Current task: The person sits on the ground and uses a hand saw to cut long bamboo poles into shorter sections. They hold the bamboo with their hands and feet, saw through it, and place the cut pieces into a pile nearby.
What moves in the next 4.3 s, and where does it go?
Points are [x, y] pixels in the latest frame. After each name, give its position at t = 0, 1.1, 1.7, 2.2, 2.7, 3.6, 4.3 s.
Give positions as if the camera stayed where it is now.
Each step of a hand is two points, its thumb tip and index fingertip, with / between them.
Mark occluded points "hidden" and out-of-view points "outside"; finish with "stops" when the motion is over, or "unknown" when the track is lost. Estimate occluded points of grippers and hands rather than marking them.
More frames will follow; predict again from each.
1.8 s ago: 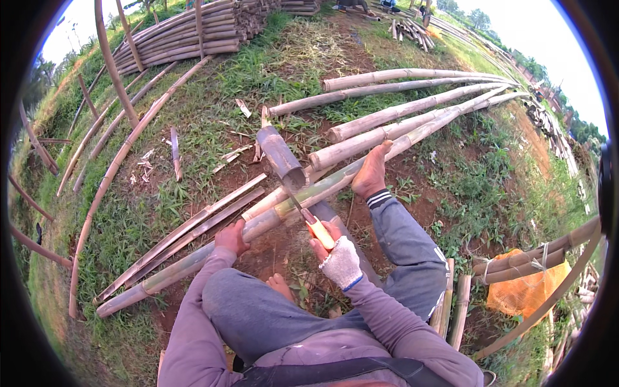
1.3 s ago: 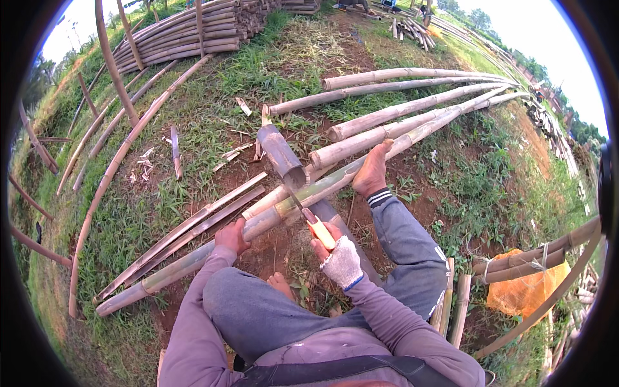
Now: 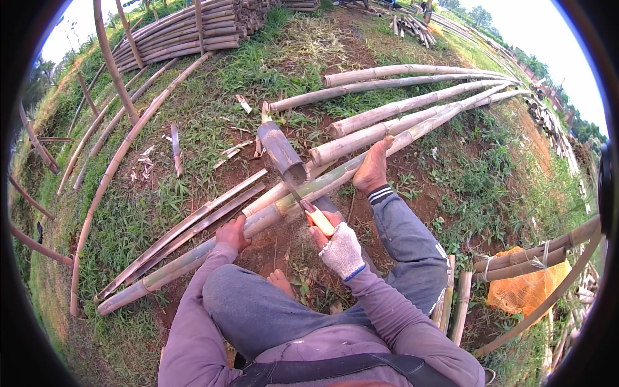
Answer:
hand saw with orange handle: [309, 207] [305, 204] [308, 215] [302, 211] [308, 212] [302, 196] [329, 244]
right hand: [312, 230]/[321, 212] [315, 226]/[322, 211] [318, 242]/[326, 225] [313, 236]/[318, 221] [320, 237]/[326, 222] [308, 215]/[315, 201] [347, 278]/[354, 257]

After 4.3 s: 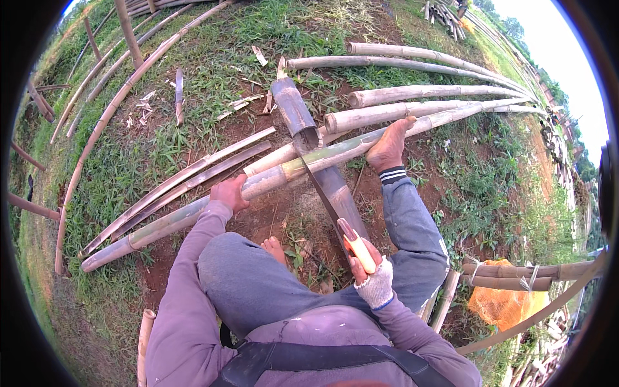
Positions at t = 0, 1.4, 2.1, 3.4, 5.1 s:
hand saw with orange handle: [339, 221] [325, 212] [331, 204] [311, 174] [311, 177]
long bamboo pole: [411, 127] [390, 125] [411, 129] stops
short grey-green bamboo section: [186, 215] [176, 223] [190, 214] stops
left hand: [247, 206]/[242, 185] [235, 207]/[229, 186] [247, 204]/[241, 183] stops
right hand: [352, 260]/[363, 239] [347, 248]/[351, 243] [341, 238]/[348, 234] [310, 196]/[320, 196] [310, 201]/[320, 199]

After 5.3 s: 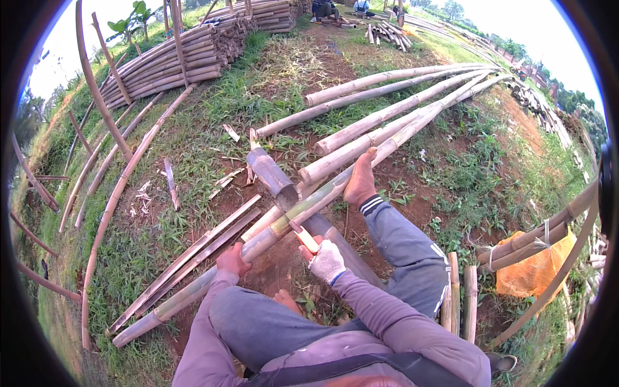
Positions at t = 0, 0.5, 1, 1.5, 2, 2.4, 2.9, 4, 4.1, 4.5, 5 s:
hand saw with orange handle: [295, 227] [297, 225] [299, 226] [293, 217] [308, 233] [335, 265] [339, 269] [325, 258] [305, 234] [302, 251] hidden
short grey-green bamboo section: [201, 285] [200, 281] [201, 282] [200, 282] [202, 279] [208, 275] [213, 272] [216, 272] [217, 273] [199, 288] [169, 349]
left hand: [251, 264]/[240, 250] [251, 262]/[241, 247] [252, 262]/[241, 248] [254, 261]/[243, 247] [252, 263]/[242, 247] [249, 264]/[239, 249] [249, 263]/[240, 247] [248, 264]/[238, 245] [248, 263]/[238, 244] [240, 277]/[230, 256] [223, 293]/[206, 292]
right hand: [301, 248]/[311, 245] [303, 246]/[314, 243] [304, 247]/[313, 243] [296, 230]/[306, 217] [318, 255]/[324, 239] [342, 284]/[348, 262] [350, 292]/[356, 270] [335, 279]/[340, 258] [316, 255]/[321, 239] [316, 287]/[319, 263] [302, 278]/[292, 266]

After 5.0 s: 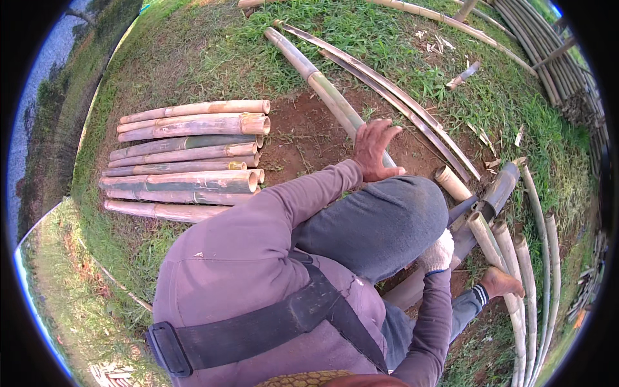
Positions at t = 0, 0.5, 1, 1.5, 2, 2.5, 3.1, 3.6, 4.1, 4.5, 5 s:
hand saw with orange handle: hidden hidden hidden hidden [430, 233] [423, 229] [467, 346] [420, 359] [434, 349] stops
long bamboo pole: [513, 305] [513, 305] [513, 305] [513, 305] [513, 305] [513, 305] [513, 305] [516, 292] [505, 251] [506, 220] [515, 213]
short grey-green bamboo section: [334, 100] [306, 98] [207, 143] [173, 160] [196, 167] [229, 142] [229, 142] [229, 142] [229, 142] hidden hidden
left hand: [391, 151]/[389, 132] [355, 114]/[347, 117] [194, 115]/[192, 131] [241, 143]/[228, 130] [267, 146]/[267, 127] [368, 144]/[376, 131] [469, 194]/[476, 182] [449, 200]/[465, 185] [346, 86]/[368, 73] [359, 76]/[376, 63] [427, 115]/[451, 99]
right hand: [417, 235]/[428, 223] [428, 238]/[435, 224] [443, 239]/[448, 229] [427, 271]/[432, 266] [415, 265]/[430, 261] [372, 254]/[382, 252] outside/[418, 385] [396, 358]/[396, 359] [426, 351]/[423, 353] [428, 328]/[429, 333] [428, 330]/[427, 335]

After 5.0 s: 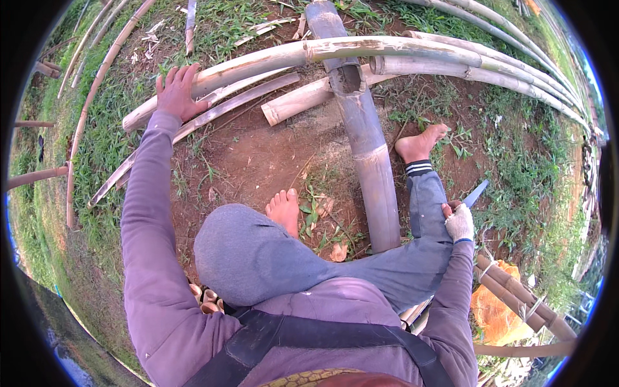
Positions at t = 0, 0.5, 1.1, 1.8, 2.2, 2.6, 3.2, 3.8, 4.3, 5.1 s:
long bamboo pole: [372, 45] [434, 54] [429, 98] [416, 110] [352, 134] [362, 136] [384, 127] [425, 160] stops
pale split bamboo slat: [198, 109] [198, 109] [198, 109] [198, 109] [198, 109] [198, 109] [198, 109] [198, 109] [198, 109] [175, 118]
left hand: [201, 106]/[195, 67] [206, 101]/[210, 69] [222, 173]/[219, 140] [144, 188]/[135, 162] [171, 192]/[163, 167] [188, 195]/[176, 165] [212, 169]/[205, 147] [251, 259]/[270, 213] [326, 146]/[330, 115] [225, 107]/[218, 94]
right hand: [444, 206]/[449, 207] [439, 200]/[448, 200] [445, 89]/[437, 83] [389, 102]/[376, 99] [399, 192]/[401, 189] [386, 200]/[396, 192] [421, 205]/[435, 198] [423, 214]/[438, 209] [422, 203]/[435, 204] [427, 202]/[444, 201]

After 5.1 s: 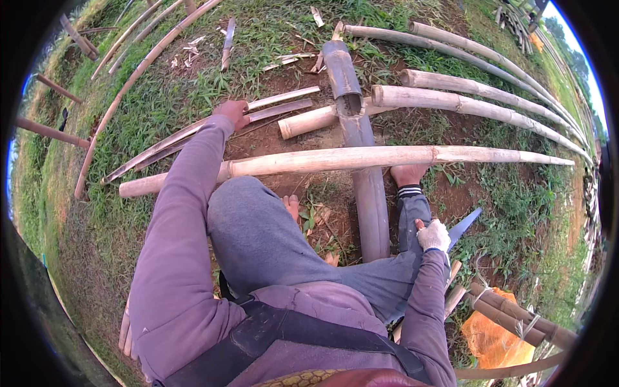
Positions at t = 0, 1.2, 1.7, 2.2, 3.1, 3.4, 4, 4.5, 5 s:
hand saw with orange handle: [460, 229] [460, 229] [460, 229] [460, 229] [460, 229] [460, 229] [460, 229] [482, 228] [514, 225]
long bamboo pole: [348, 158] [348, 158] [358, 149] [366, 150] [367, 163] [359, 154] [355, 144] [355, 144] [369, 139]
pale split bamboo slat: [203, 124] [193, 147] [232, 167] [236, 169] [289, 161] [263, 155] [226, 157] [228, 157] [229, 153]
left hand: [249, 119]/[245, 108] [272, 138]/[273, 116] [319, 183]/[329, 157] [341, 186]/[346, 162] [298, 181]/[301, 154] [254, 175]/[260, 146] [220, 176]/[221, 149] [220, 175]/[223, 149] [227, 171]/[230, 147]
right hand: [418, 222]/[435, 223] [360, 132]/[365, 105] [404, 169]/[412, 158] [425, 163]/[432, 155] [433, 166]/[445, 153] [455, 249]/[459, 253] [408, 137]/[423, 132] [433, 253]/[435, 248] [494, 264]/[499, 261]

